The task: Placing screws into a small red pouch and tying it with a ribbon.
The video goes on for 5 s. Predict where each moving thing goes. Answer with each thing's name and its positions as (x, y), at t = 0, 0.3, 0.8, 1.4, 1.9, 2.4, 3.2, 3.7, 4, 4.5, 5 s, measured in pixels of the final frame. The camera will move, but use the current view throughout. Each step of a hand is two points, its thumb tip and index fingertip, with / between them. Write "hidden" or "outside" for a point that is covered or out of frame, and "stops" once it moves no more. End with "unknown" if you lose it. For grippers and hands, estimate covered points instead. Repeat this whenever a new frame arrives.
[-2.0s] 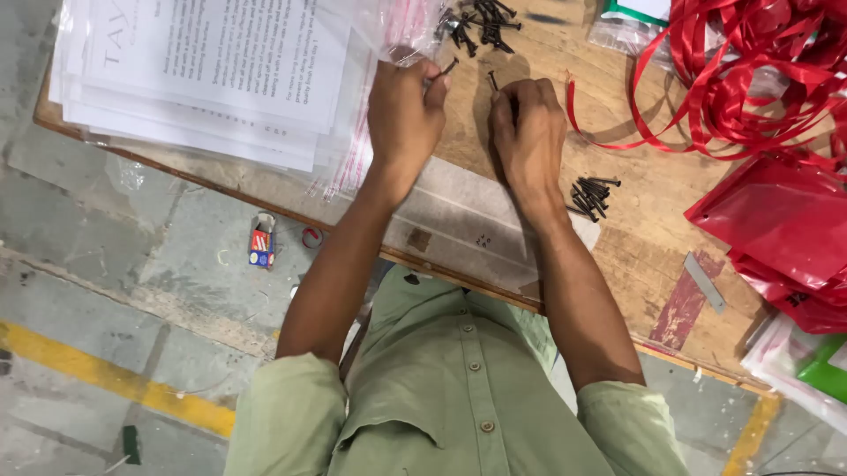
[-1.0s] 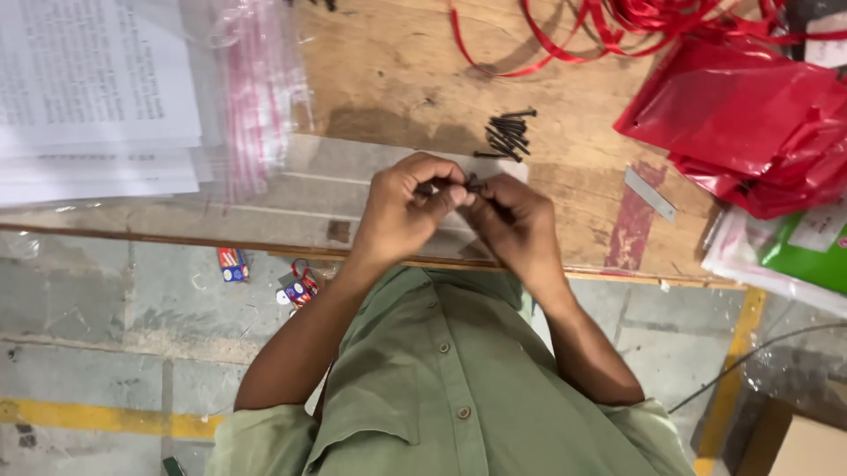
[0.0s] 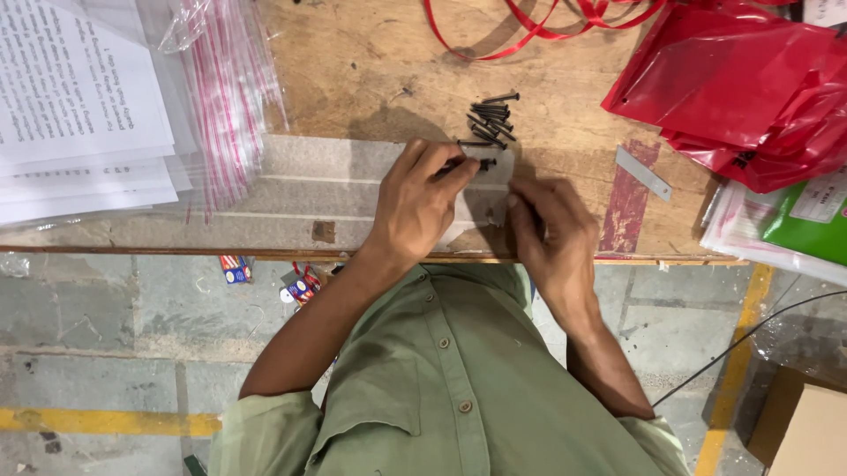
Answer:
black screw: (482, 163) (488, 152) (500, 154) hidden hidden hidden hidden hidden hidden hidden hidden
bunch of black screws: (491, 119) (491, 122) (505, 122) (505, 122) (505, 122) (499, 104) (530, 107) hidden hidden hidden (432, 159)
small red plastic pouch: (695, 73) (695, 73) (718, 83) (443, 139) (408, 196) (402, 197) (421, 164) (393, 163) (390, 161) (401, 184) (411, 173)
left hand: (447, 187)/(476, 165) (473, 155)/(485, 136) (485, 157)/(485, 135) (332, 152)/(402, 105) (314, 165)/(350, 149) (314, 163)/(350, 153) (312, 153)/(359, 134) (317, 153)/(362, 125) (316, 156)/(362, 124) (318, 153)/(371, 125) (310, 155)/(364, 119)
right hand: (515, 208)/(515, 187) (497, 169)/(514, 86) (746, 95)/(792, 92) (504, 228)/(469, 196) (504, 153)/(516, 82) (496, 128)/(496, 93) (503, 146)/(510, 125) (433, 180)/(398, 151) (406, 192)/(391, 163) (458, 184)/(389, 152) (480, 125)/(489, 101)

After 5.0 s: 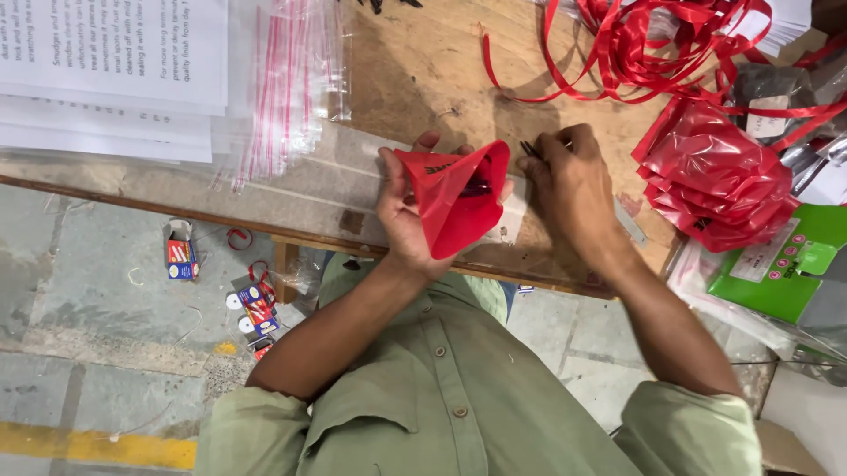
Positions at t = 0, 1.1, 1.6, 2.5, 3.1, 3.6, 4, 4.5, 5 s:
small red plastic pouch: (453, 196) (467, 188) (523, 164) (535, 239) (528, 200) (524, 223) (498, 212) (504, 220) (488, 222)
left hand: (380, 156)/(433, 137) (390, 157)/(445, 137) (495, 219)/(459, 135) (501, 223)/(507, 182) (483, 213)/(489, 178) (479, 203)/(495, 180) (470, 202)/(480, 130) (466, 202)/(486, 173) (445, 208)/(476, 191)
right hand: (522, 167)/(533, 150) (505, 207)/(484, 162) (558, 214)/(605, 147) (522, 239)/(519, 202) (522, 208)/(523, 176) (505, 219)/(508, 177) (494, 227)/(498, 168) (497, 223)/(501, 185) (518, 232)/(498, 203)

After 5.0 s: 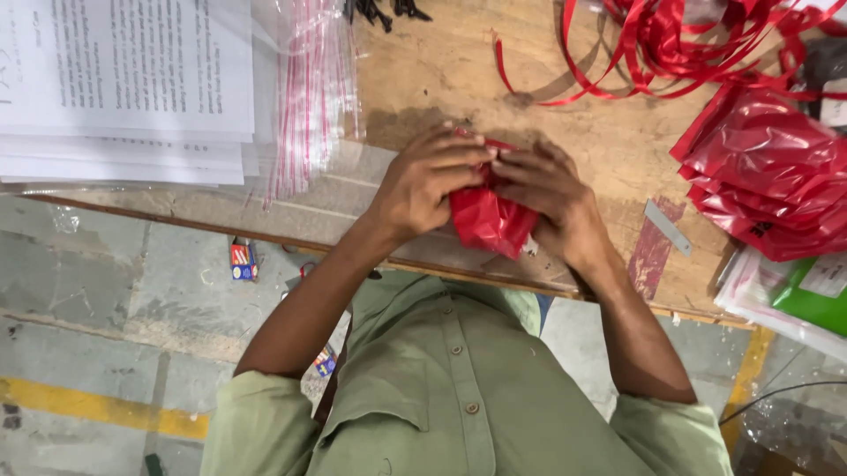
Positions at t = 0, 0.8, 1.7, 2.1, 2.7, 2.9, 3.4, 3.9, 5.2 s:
small red plastic pouch: (492, 209) (526, 186) (552, 188) (554, 163) (521, 175) (519, 151) (512, 150) (529, 153) (517, 153)
left hand: (448, 198)/(478, 177) (496, 215)/(498, 166) (511, 214)/(531, 69) (516, 174)/(529, 146) (507, 167)/(499, 156) (500, 154)/(498, 147) (484, 137)/(495, 121) (487, 150)/(492, 134) (464, 143)/(488, 129)
right hand: (527, 218)/(500, 188) (528, 228)/(573, 152) (589, 168)/(605, 155) (601, 151)/(612, 138) (507, 153)/(515, 135) (508, 177)/(549, 111) (568, 136)/(570, 116) (583, 160)/(580, 142) (563, 158)/(560, 139)

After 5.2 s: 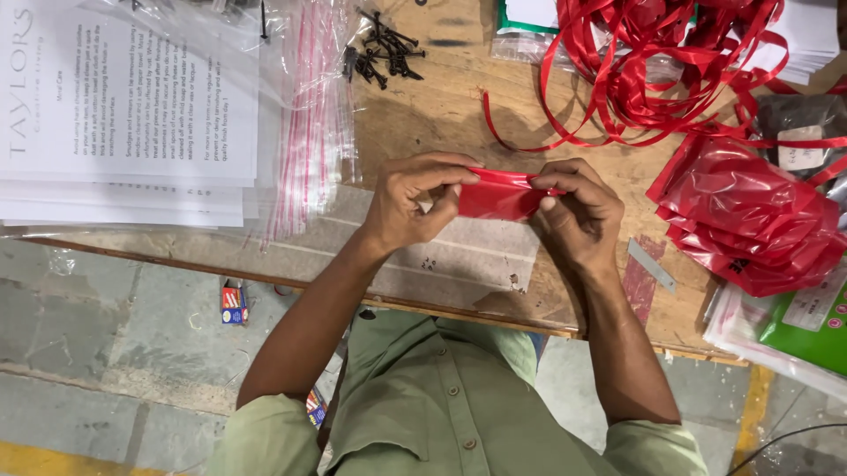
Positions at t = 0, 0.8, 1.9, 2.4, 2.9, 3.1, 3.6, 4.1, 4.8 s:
small red plastic pouch: (500, 196) (507, 192) (505, 194) (496, 197) (522, 197) (529, 202) (508, 208) (512, 206) (512, 201)
left hand: (452, 188)/(473, 175) (462, 185)/(477, 178) (477, 194)/(486, 180) (499, 205)/(508, 185) (503, 208)/(514, 193) (497, 220)/(514, 206) (492, 199)/(502, 190) (494, 212)/(505, 193) (487, 195)/(499, 177)
right hand: (541, 200)/(537, 183) (558, 193)/(545, 184) (535, 203)/(535, 187) (521, 191)/(528, 185) (513, 206)/(516, 192) (520, 207)/(521, 199) (514, 228)/(519, 196) (517, 217)/(520, 198) (532, 193)/(526, 195)

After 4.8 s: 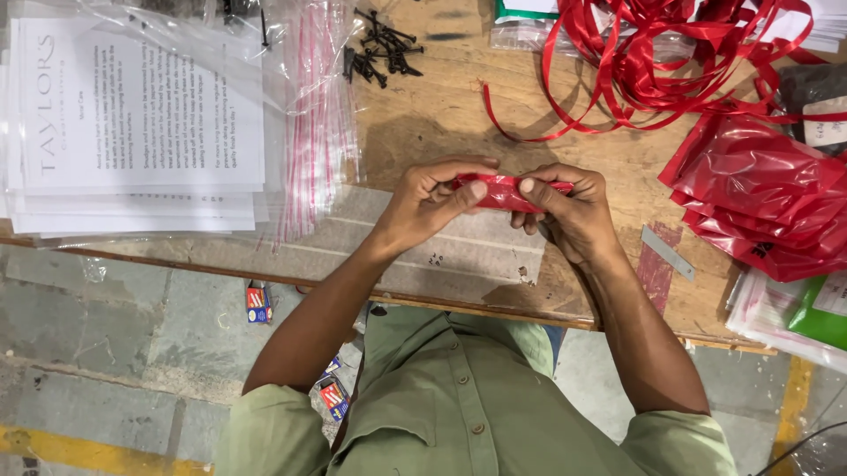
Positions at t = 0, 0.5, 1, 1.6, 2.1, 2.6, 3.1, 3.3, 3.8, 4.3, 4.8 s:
small red plastic pouch: (507, 193) (503, 193) (509, 199) (507, 209) (506, 213) (508, 221) (508, 218) (507, 214) (469, 247) (379, 337) (222, 439)
left hand: (480, 188)/(493, 170) (468, 171)/(496, 170) (490, 207)/(497, 176) (496, 222)/(501, 195) (488, 222)/(497, 206) (495, 228)/(493, 217) (493, 225)/(499, 204) (495, 217)/(499, 202) (446, 249)/(453, 236) (373, 349)/(381, 331) (211, 454)/(219, 432)
right hand: (528, 185)/(522, 187) (525, 182)/(520, 181) (522, 204)/(521, 189) (512, 216)/(513, 197) (513, 225)/(517, 201) (511, 232)/(521, 215) (513, 226)/(519, 208) (515, 216)/(517, 199) (597, 168)/(588, 171) (411, 324)/(396, 310) (360, 410)/(334, 376)

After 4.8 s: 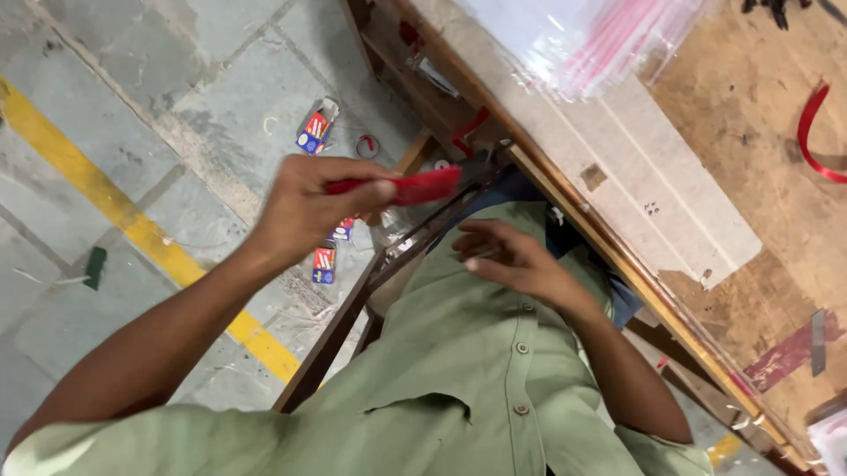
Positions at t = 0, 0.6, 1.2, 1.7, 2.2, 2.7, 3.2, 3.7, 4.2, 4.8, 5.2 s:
small red plastic pouch: (400, 188) (411, 204) (501, 176) (568, 189) (714, 281) (702, 257) (672, 303) (679, 240) (668, 233) (628, 229) (633, 247)
strip of red ribbon: (468, 132) (463, 149) (597, 264) (627, 266) (606, 220) (717, 304) (593, 189) (555, 178) (540, 165) (536, 143) (563, 155)
left hand: (386, 192)/(397, 181) (389, 198)/(401, 198) (481, 168)/(495, 174) (544, 183)/(564, 180) (674, 263)/(703, 263) (685, 250)/(698, 245) (654, 296)/(667, 284) (666, 222)/(671, 227) (655, 212)/(658, 216) (644, 220)/(647, 221) (637, 234)/(645, 231)
right hand: (472, 267)/(460, 226) (437, 200)/(437, 189) (572, 292)/(576, 277) (694, 347)/(706, 331) (722, 304)/(729, 293) (666, 337)/(690, 316) (685, 279)/(674, 271) (668, 285)/(684, 262) (660, 286)/(675, 257) (660, 260)/(680, 238) (638, 259)/(667, 238)

